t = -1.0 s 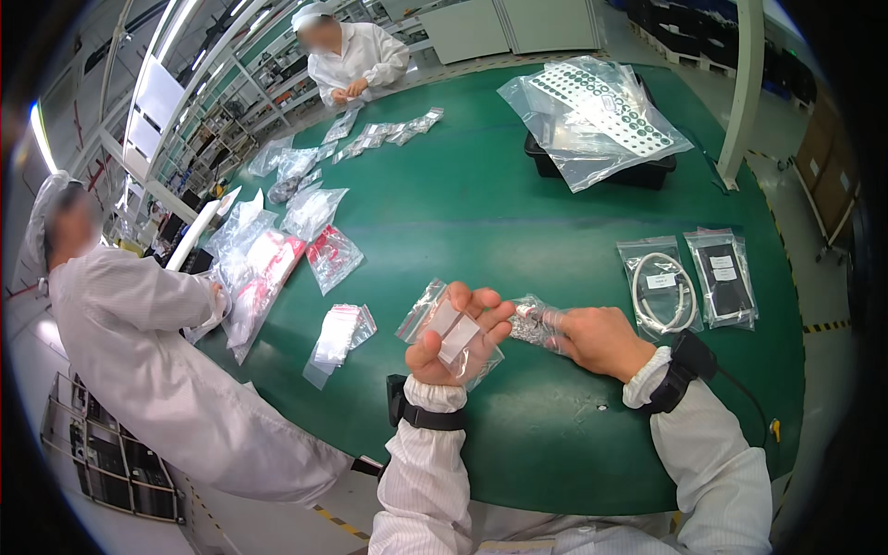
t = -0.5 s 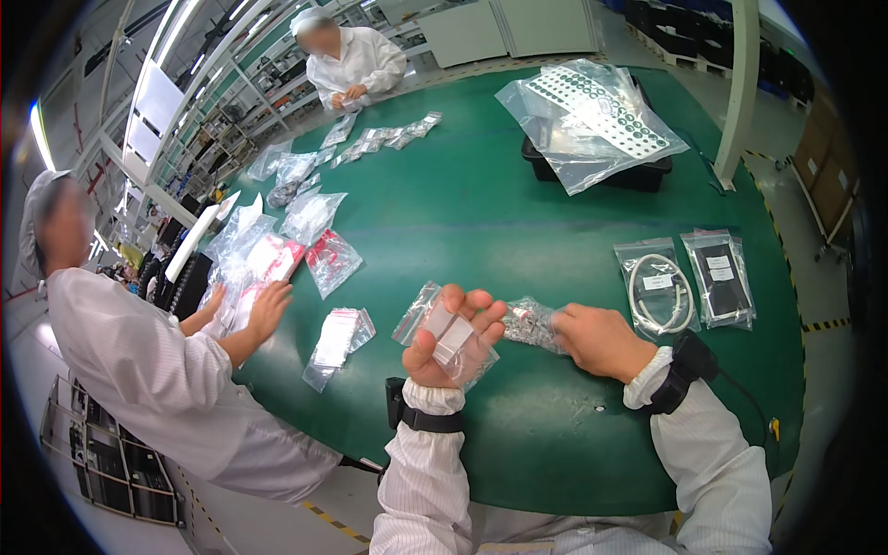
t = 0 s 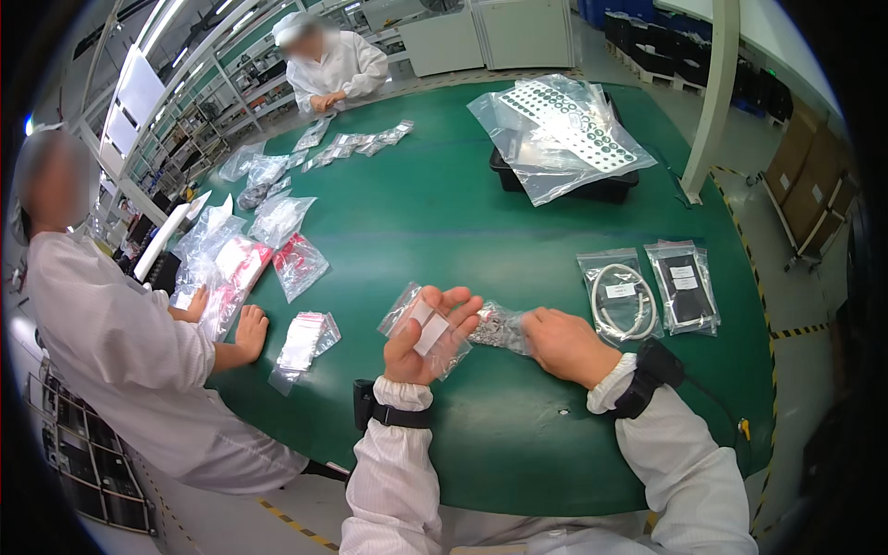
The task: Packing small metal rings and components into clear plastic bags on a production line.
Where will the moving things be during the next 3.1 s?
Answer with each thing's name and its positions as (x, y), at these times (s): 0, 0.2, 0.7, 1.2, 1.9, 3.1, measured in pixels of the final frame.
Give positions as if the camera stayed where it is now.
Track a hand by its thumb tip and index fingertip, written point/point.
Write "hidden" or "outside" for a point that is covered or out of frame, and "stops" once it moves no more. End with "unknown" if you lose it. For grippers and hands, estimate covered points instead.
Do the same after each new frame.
small clear zip bag with white label: (425, 330) (448, 328) (460, 327) (465, 323) (435, 321) (438, 320)
clear bag of small metal parts: (501, 329) (509, 331) (516, 335) (522, 337) (498, 331) (488, 322)
left hand: (405, 325)/(432, 302) (444, 313)/(462, 305) (471, 306)/(472, 310) (473, 309)/(474, 309) (444, 305)/(447, 300) (446, 303)/(446, 299)
right hand: (531, 341)/(531, 330) (532, 340)/(533, 329) (553, 353)/(551, 348) (551, 341)/(550, 338) (582, 360)/(571, 352) (513, 321)/(519, 315)

